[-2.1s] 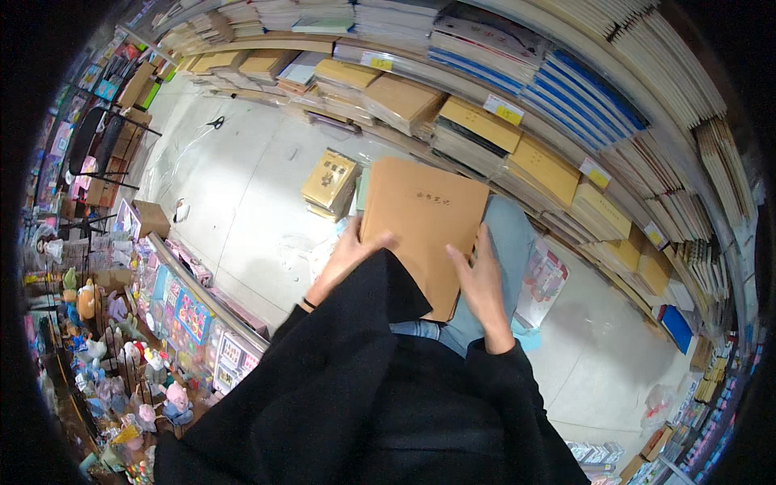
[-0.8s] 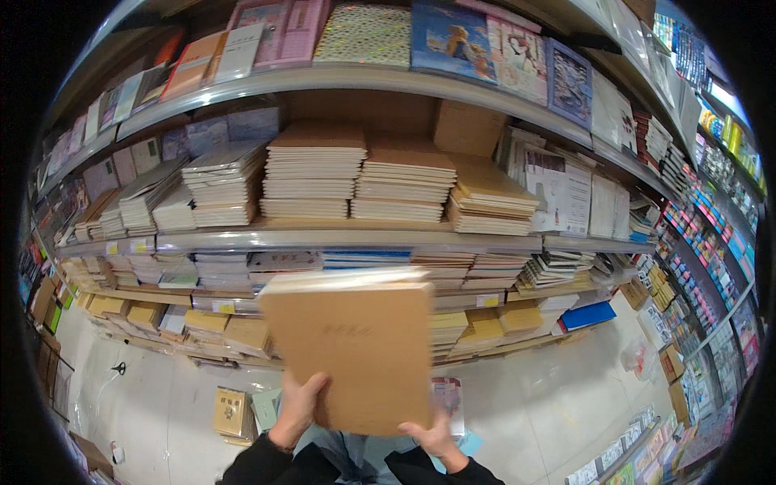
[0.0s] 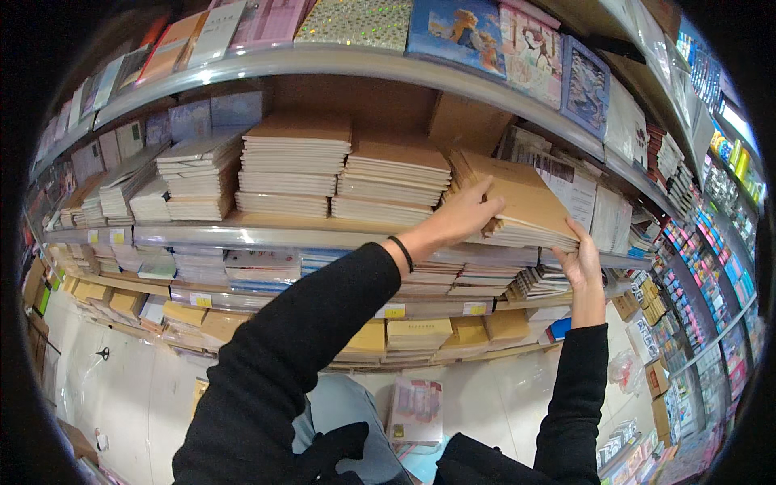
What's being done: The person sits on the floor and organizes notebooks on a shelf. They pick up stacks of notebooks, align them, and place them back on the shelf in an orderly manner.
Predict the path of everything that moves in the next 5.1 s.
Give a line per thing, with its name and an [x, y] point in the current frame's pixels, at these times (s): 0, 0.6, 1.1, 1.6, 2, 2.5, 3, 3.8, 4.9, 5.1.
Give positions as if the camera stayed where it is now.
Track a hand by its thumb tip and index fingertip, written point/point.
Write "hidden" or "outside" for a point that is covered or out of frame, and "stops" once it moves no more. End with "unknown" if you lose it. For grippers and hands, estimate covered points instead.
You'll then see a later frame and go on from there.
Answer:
stack of brown kraft notebooks: [515, 200] [492, 185] [492, 186] [492, 187] [493, 186] hidden hidden hidden hidden hidden
wrapped pack of pink-and-white illustrated notebooks: [416, 410] [416, 410] [416, 410] [416, 410] [416, 410] [416, 410] [416, 410] [420, 407] [494, 419] [494, 419]
stack of notebooks with teal cover: [420, 462] [420, 462] [420, 462] [420, 462] [420, 462] [420, 462] [420, 462] [420, 462] [415, 440] [415, 437]
left hand: [506, 200]/[484, 177] [489, 209]/[493, 180] [477, 202]/[492, 163] [459, 214]/[440, 180] [458, 211]/[444, 196] [424, 236]/[421, 217] [238, 409]/[240, 398] [232, 437]/[239, 426] stops
right hand: [568, 218]/[557, 215] [522, 179]/[528, 172] [539, 170]/[536, 176] [539, 202]/[541, 201] [529, 209]/[533, 205] [548, 257]/[545, 247] [414, 446]/[405, 452] [414, 428]/[408, 429] [419, 448]/[425, 456] [422, 445]/[422, 454]

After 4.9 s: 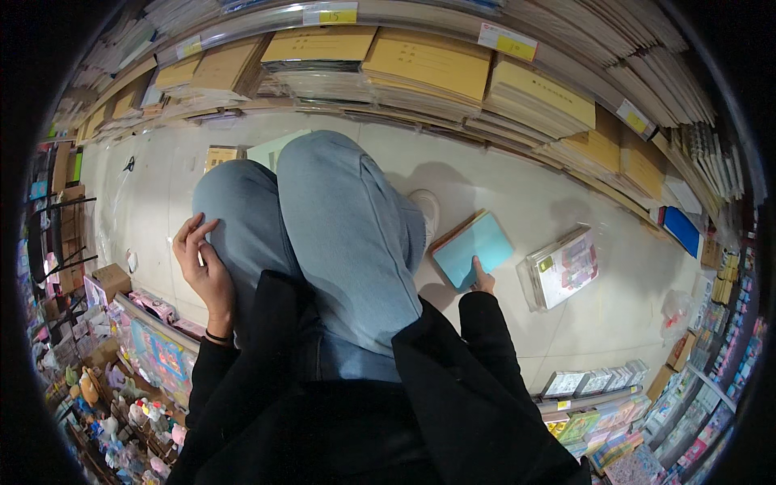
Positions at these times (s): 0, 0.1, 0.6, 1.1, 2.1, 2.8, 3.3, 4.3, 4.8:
stack of notebooks with teal cover: [472, 250] [472, 248] [477, 240] [500, 264] hidden hidden hidden hidden hidden
stack of cartoon-covered booklets: hidden hidden hidden [248, 265] [248, 265] [248, 265] [248, 265] [292, 246] [286, 239]
left hand: [202, 241]/[212, 223] [203, 240]/[212, 222] [210, 236]/[222, 217] [266, 211]/[274, 191] unknown
right hand: [471, 257]/[472, 267] [475, 256]/[470, 265] [473, 251]/[491, 255] [487, 254]/[507, 259] unknown

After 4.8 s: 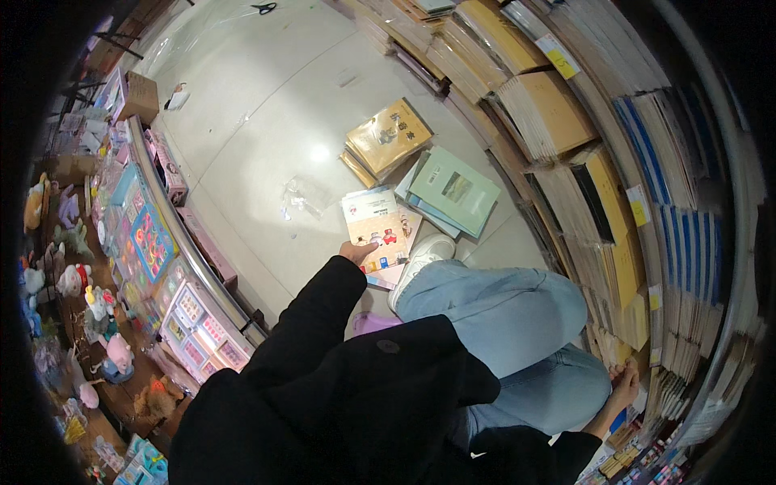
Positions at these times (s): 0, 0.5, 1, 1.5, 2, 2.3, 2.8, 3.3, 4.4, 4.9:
stack of cartoon-covered booklets: [381, 238] [370, 251] [436, 244] [578, 231] [533, 250] [534, 279] [538, 267] [560, 273] [437, 200] [471, 205]
left hand: [376, 243]/[374, 241] [353, 266]/[342, 256] [396, 232]/[368, 200] [547, 257]/[548, 199] [568, 258]/[568, 211] [556, 258]/[553, 215] [519, 275]/[523, 239] [508, 280]/[520, 235] [425, 220]/[419, 213] [413, 226]/[411, 224]
right hand: [633, 365]/[627, 361] [630, 354]/[625, 349] [615, 321]/[611, 315] [586, 347]/[629, 293] [534, 289]/[558, 274] [540, 321]/[573, 299] [536, 303]/[556, 289] [540, 320]/[558, 302] [615, 386]/[617, 377] [518, 419]/[516, 414]

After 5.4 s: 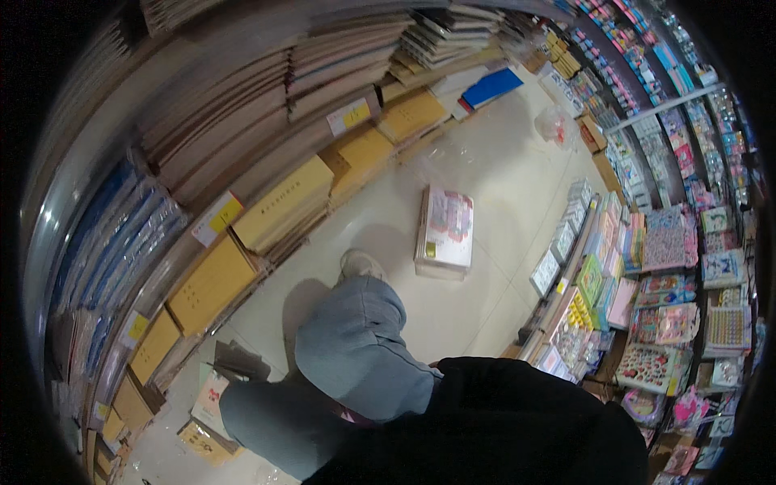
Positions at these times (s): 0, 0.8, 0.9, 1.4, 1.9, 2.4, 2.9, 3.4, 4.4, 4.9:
bunch of thick white illustrated notebooks: outside outside outside outside outside outside [588, 93] [425, 218] [385, 226] [374, 233]
left hand: [363, 387]/[355, 380] [338, 395]/[334, 392] [326, 420]/[322, 417] [100, 376]/[46, 321] unknown
right hand: [410, 341]/[411, 339] [421, 204]/[415, 199] [442, 117]/[431, 109] unknown

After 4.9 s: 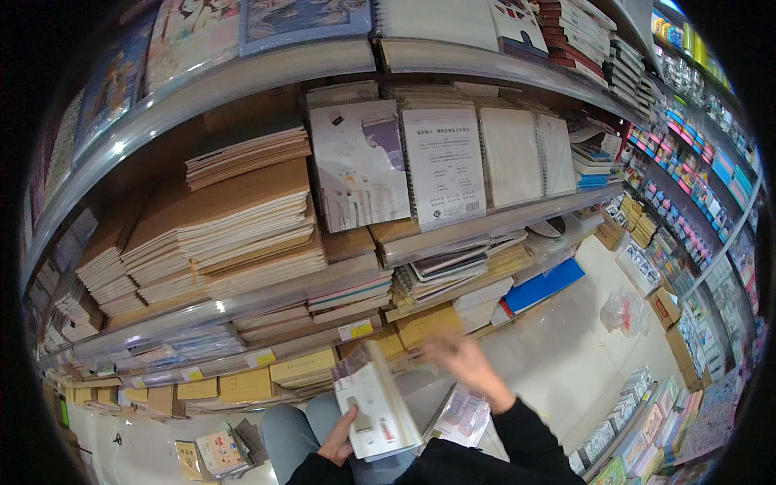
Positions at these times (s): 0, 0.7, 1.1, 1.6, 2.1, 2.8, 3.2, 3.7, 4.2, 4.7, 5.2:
bunch of thick white illustrated notebooks: [375, 406] [357, 415] [359, 415] [326, 434] [293, 451] outside outside stops
blue-and-white art booklets: [444, 164] [493, 168] [505, 223] [412, 385] [281, 321] [146, 386] [148, 363] [145, 364] [153, 353] [153, 346] [145, 344]
left hand: [353, 405]/[366, 403] [337, 416]/[346, 408] [338, 415]/[351, 409] [305, 439]/[322, 426] [277, 458]/[291, 445] outside outside outside outside outside outside
right hand: [429, 354]/[430, 337] [490, 179]/[477, 184] [548, 225]/[536, 209] [437, 377]/[426, 362] [312, 315]/[313, 310] [167, 385]/[165, 383] [156, 359]/[158, 364] [156, 361]/[158, 364] [154, 342]/[152, 343] [154, 335]/[157, 339] [153, 338]/[155, 355]

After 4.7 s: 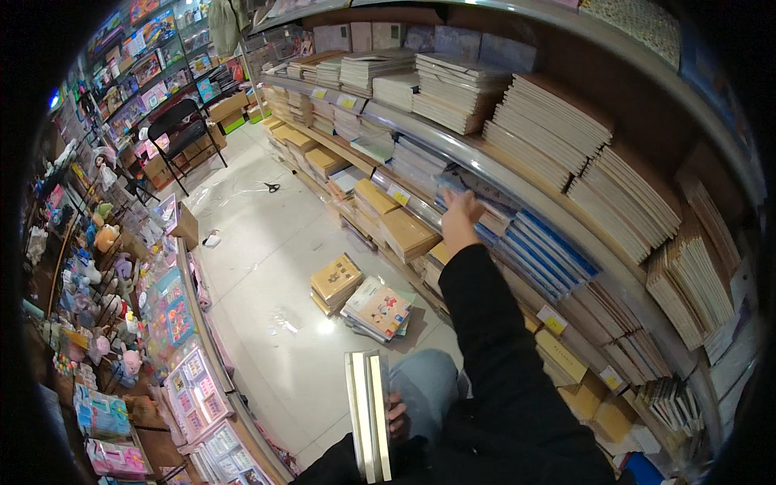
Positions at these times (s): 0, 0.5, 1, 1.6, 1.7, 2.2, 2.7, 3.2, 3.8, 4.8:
bunch of thick white illustrated notebooks: [369, 416] [373, 412] [516, 406] [589, 403] [588, 401] stops
left hand: [364, 396]/[387, 402] [378, 391]/[387, 396] [488, 403]/[486, 384] [512, 381]/[517, 375] [511, 382]/[515, 377] [520, 387]/[524, 384] [513, 387]/[517, 386] [487, 382]/[485, 386] stops
right hand: [469, 189]/[462, 193] [466, 190]/[449, 201] [510, 445]/[523, 419] [582, 413]/[579, 407] [584, 407]/[580, 401] [577, 407]/[584, 407] [589, 421]/[593, 417] [676, 406]/[683, 395] [729, 294]/[751, 268] [726, 292]/[744, 257]

